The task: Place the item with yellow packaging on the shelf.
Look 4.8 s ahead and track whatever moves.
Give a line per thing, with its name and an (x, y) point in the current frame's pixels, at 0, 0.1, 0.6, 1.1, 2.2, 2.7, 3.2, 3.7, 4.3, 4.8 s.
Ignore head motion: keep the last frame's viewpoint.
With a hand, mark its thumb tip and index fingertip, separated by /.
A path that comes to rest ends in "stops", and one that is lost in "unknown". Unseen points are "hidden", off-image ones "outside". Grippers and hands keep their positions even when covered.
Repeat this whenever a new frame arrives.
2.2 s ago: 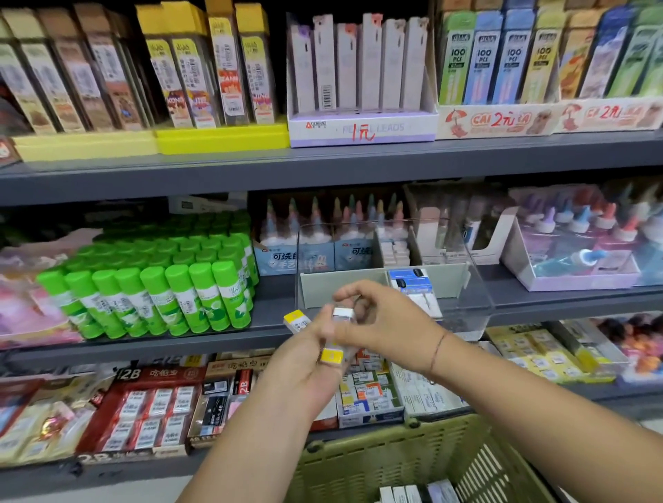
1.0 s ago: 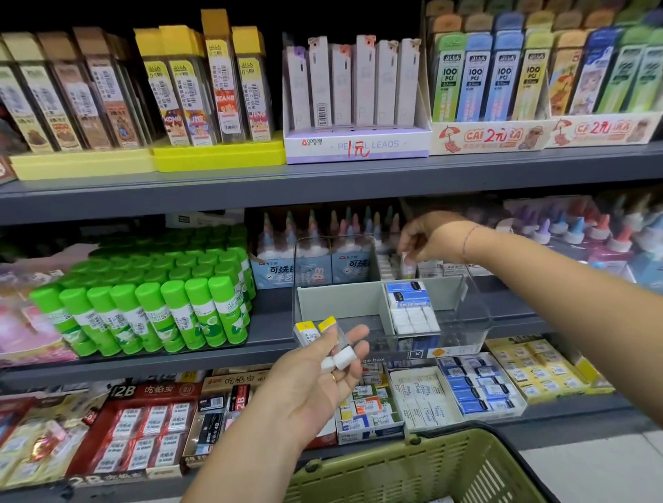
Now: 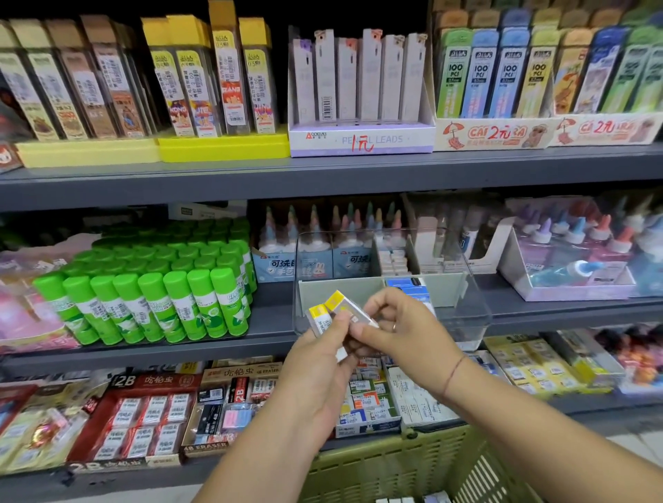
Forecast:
white eraser with yellow end: (350, 311) (361, 296) hidden hidden hidden hidden hidden hidden hidden hidden
white eraser with yellow end: (322, 323) (319, 313) (303, 317) (300, 316) (314, 320) (404, 247) hidden hidden hidden hidden
left hand: (347, 312)/(361, 314) (339, 303)/(356, 304) (316, 301)/(338, 311) (314, 301)/(336, 313) (302, 287)/(345, 297) (347, 330)/(335, 301) (358, 355)/(344, 304) stops
right hand: (350, 332)/(363, 323) (368, 306)/(374, 300) (407, 232)/(415, 230) (403, 236)/(403, 232) (381, 252)/(386, 262) (410, 244)/(411, 241) (402, 231)/(407, 229) (411, 240)/(419, 249) (398, 240)/(405, 236) (383, 220)/(389, 234)

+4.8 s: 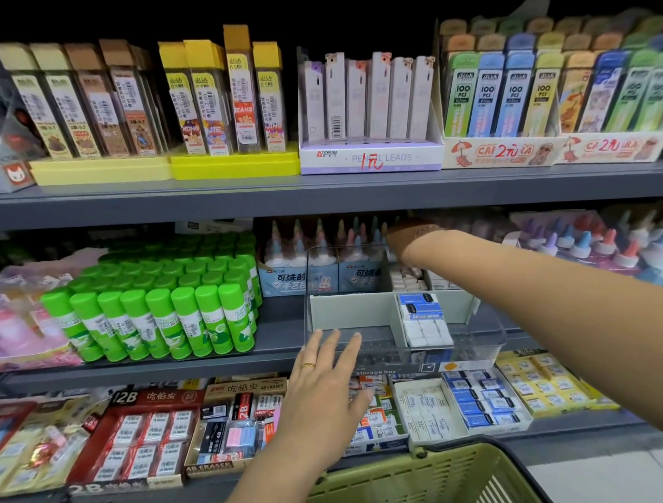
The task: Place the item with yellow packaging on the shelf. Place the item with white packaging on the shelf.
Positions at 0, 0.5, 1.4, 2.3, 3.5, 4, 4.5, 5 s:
left hand: (371, 376)/(356, 321) (394, 319)/(373, 303) (426, 292)/(418, 272) (418, 297)/(411, 266) outside/(232, 480) outside/(229, 491) outside/(227, 496) outside/(231, 492)
right hand: (390, 235)/(395, 249) (430, 246)/(431, 252) (424, 245)/(430, 240) (415, 265)/(416, 269) outside outside outside outside

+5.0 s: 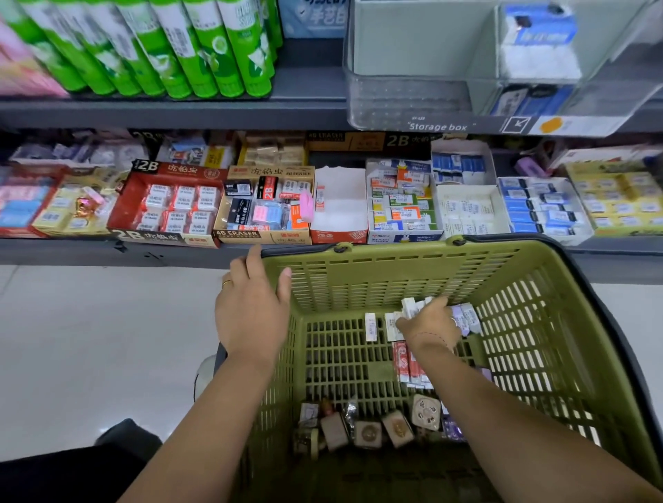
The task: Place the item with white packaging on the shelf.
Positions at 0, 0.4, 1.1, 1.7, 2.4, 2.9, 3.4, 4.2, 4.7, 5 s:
bunch of white erasers: (416, 309) (416, 308) (433, 234) (465, 169) (487, 193) (481, 169) (491, 163) (437, 124) (450, 133) (455, 143)
white eraser: hidden hidden hidden hidden outside (581, 24) hidden hidden hidden (575, 37)
white eraser: hidden hidden hidden hidden (473, 226) (468, 204) (477, 204) outside (623, 4) (594, 39)
left hand: (285, 268)/(254, 249) (282, 268)/(250, 247) (465, 191)/(432, 199) (503, 88)/(516, 112) (549, 96)/(522, 155) (542, 69)/(507, 131) (544, 66)/(528, 127) (469, 58)/(462, 94) (499, 68)/(477, 110) (504, 83)/(482, 122)
right hand: (399, 319)/(435, 308) (400, 317)/(434, 309) (391, 245)/(427, 201) (481, 126)/(453, 90) outside (563, 25)/(573, 23) outside outside/(647, 50) outside (599, 10)/(596, 3)

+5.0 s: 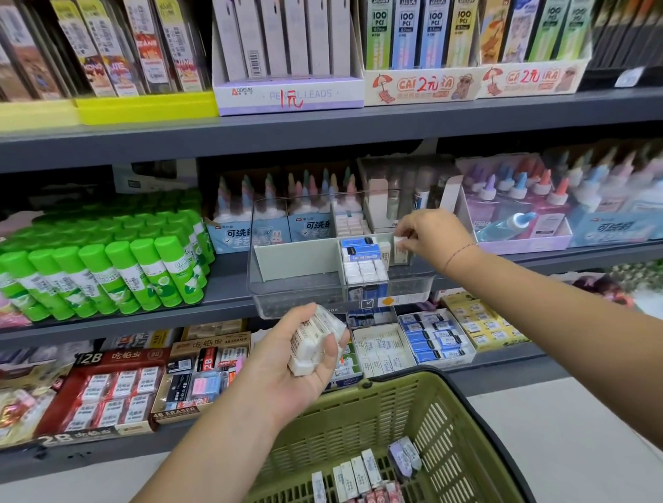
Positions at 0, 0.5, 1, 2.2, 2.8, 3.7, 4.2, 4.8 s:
bunch of white erasers: (315, 339) (327, 343) (344, 345) (332, 344) (341, 351) (324, 349) (325, 348) (336, 351)
white eraser: hidden hidden hidden hidden (359, 333) (411, 241) (392, 260) (387, 258)
left hand: (327, 309)/(337, 316) (342, 315)/(348, 319) (360, 322)/(367, 316) (351, 323)/(360, 324) (362, 328)/(369, 327) (344, 318)/(352, 321) (347, 322)/(353, 325) (372, 355)/(370, 340)
right hand: (396, 237)/(396, 231) (397, 240)/(401, 237) (344, 304)/(340, 312) (406, 240)/(411, 236) (341, 367)/(330, 311) (409, 236)/(412, 222) (385, 250)/(390, 245) (345, 328)/(344, 322)

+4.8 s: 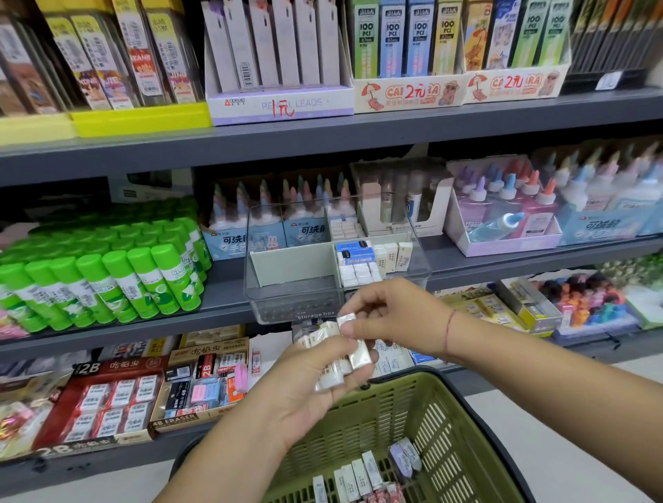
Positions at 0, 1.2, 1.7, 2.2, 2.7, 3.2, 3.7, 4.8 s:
bunch of white erasers: (331, 355) (333, 355) (317, 347) (318, 349) (323, 349) (320, 352) (316, 354) (320, 339)
white eraser: (354, 340) (391, 264) (392, 261) (392, 261) (392, 261) (392, 261) (392, 261) hidden
white eraser: hidden (359, 342) (344, 328) (409, 249) (405, 258) (405, 259) (405, 261) hidden
white eraser: hidden hidden hidden hidden hidden (341, 328) (331, 323) (383, 261)
left hand: (367, 357)/(365, 342) (364, 344)/(356, 334) (345, 326)/(345, 327) (342, 326)/(343, 328) (344, 323)/(347, 328) (355, 339)/(353, 332) (339, 321)/(338, 327) (338, 318)/(349, 322)
right hand: (340, 331)/(340, 326) (378, 248)/(387, 244) (343, 344)/(351, 336) (414, 243)/(409, 231) (399, 250)/(403, 237) (381, 252)/(388, 246) (327, 340)/(341, 342) (380, 258)/(384, 246)

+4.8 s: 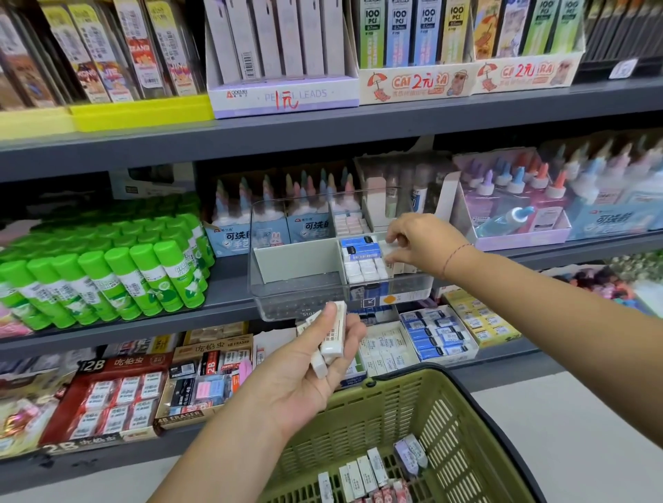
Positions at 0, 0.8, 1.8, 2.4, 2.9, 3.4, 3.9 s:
bunch of white erasers: (325, 336) (315, 334) (320, 340) (325, 358) (323, 358) (322, 367) (338, 347)
white eraser: (335, 329) (345, 292) (405, 260) (402, 259) stops
white eraser: hidden hidden (327, 329) (347, 327) (345, 317) (380, 246) (416, 255)
left hand: (343, 315)/(355, 319) (324, 316)/(333, 310) (341, 318)/(354, 317) (357, 326)/(362, 324) (349, 315)/(358, 316) (335, 311)/(346, 335) (345, 335)/(358, 334)
right hand: (385, 253)/(389, 241) (350, 300)/(355, 299) (398, 253)/(403, 244) (377, 249)/(387, 243) (348, 326)/(347, 321) (382, 252)/(385, 255) (413, 244)/(418, 237)

